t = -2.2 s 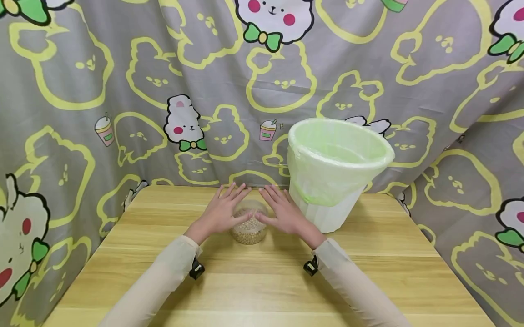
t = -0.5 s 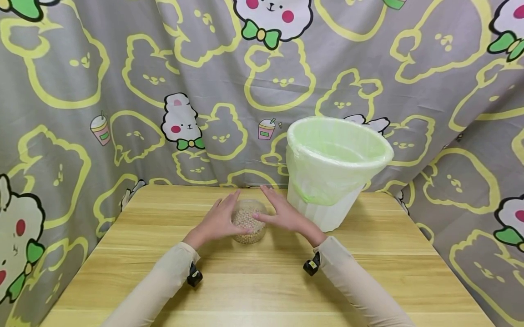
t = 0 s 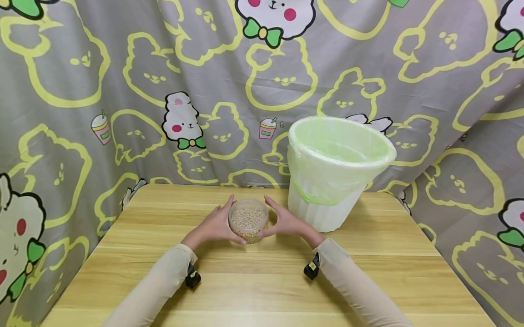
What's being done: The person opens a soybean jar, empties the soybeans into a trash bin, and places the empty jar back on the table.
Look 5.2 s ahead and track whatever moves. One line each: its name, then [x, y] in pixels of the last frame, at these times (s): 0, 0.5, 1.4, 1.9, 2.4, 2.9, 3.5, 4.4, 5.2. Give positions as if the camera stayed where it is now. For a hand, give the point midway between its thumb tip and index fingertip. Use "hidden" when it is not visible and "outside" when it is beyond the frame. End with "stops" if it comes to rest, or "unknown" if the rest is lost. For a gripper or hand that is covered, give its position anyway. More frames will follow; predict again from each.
clear plastic soybean jar: [248, 223] [248, 223] [249, 187] [248, 180] [249, 178] [253, 188] [251, 188] [249, 190] [241, 187]
round translucent lid: [248, 216] [248, 216] [249, 181] [249, 174] [250, 173] [254, 182] [254, 183] [255, 185] [263, 177]
left hand: [239, 218] [242, 222] [245, 186] [246, 180] [247, 179] [252, 189] [250, 189] [251, 191] [244, 186]
right hand: [262, 215] [256, 225] [256, 197] [257, 185] [258, 175] [258, 182] [258, 182] [256, 185] [259, 178]

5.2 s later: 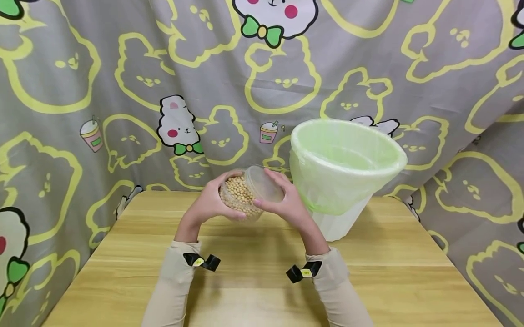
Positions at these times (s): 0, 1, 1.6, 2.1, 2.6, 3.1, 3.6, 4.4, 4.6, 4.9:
clear plastic soybean jar: [240, 196] [205, 172] [215, 172] [218, 175] [227, 180] [225, 179] [220, 178] [211, 175] [212, 176] [217, 172]
round translucent lid: [264, 185] [263, 212] [263, 228] [263, 234] [267, 234] [268, 236] stops
left hand: [243, 194] [202, 170] [211, 172] [216, 175] [224, 179] [222, 178] [216, 178] [207, 175] [208, 175] [215, 171]
right hand: [259, 185] [260, 214] [261, 228] [263, 234] [264, 237] [263, 238] [256, 223] [343, 169] [344, 174] [343, 174]

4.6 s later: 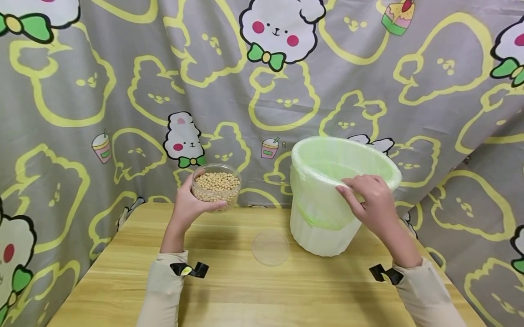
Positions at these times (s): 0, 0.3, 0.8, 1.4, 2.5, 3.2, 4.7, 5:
clear plastic soybean jar: [216, 187] [222, 183] [237, 166] [251, 156] [271, 143] [275, 140] [279, 139] [280, 139]
left hand: [212, 187] [219, 182] [235, 162] [248, 151] [271, 137] [277, 134] [281, 135] [282, 134]

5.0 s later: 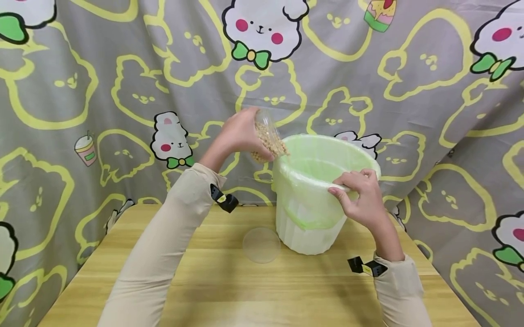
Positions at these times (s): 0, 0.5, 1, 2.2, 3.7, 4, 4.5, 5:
clear plastic soybean jar: [265, 137] [266, 136] [266, 136] [269, 133] [276, 134] stops
left hand: [267, 132] [267, 131] [272, 132] [274, 129] [282, 131] stops

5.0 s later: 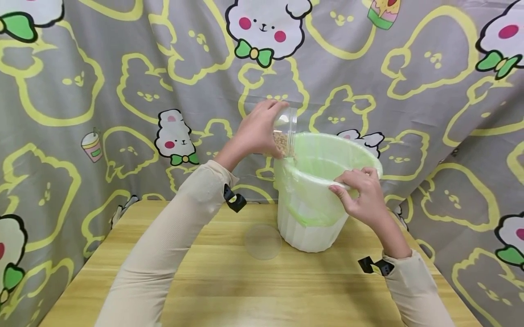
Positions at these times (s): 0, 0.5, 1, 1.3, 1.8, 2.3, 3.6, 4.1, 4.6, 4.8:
clear plastic soybean jar: [280, 132] [282, 132] [285, 132] [287, 133] [289, 133] [290, 133] [293, 136] [298, 136] stops
left hand: [287, 130] [288, 132] [290, 132] [292, 132] [293, 133] [293, 132] [292, 125] [295, 126] [299, 125] [301, 123]

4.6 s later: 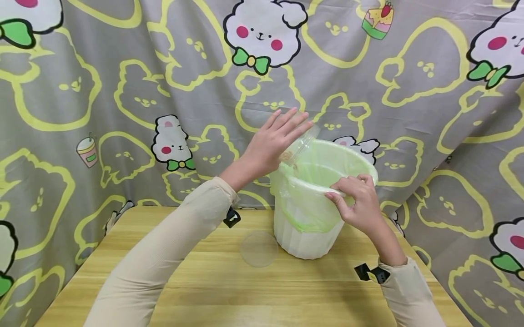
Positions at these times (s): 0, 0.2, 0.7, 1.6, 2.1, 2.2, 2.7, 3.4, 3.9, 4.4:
clear plastic soybean jar: [296, 143] [298, 142] [299, 143] [300, 145] [303, 138] [303, 139] [296, 130] [230, 161] [210, 201] [200, 225]
left hand: [295, 131] [296, 129] [300, 132] [303, 133] [305, 128] [305, 130] [297, 129] [223, 159] [204, 199] [193, 224]

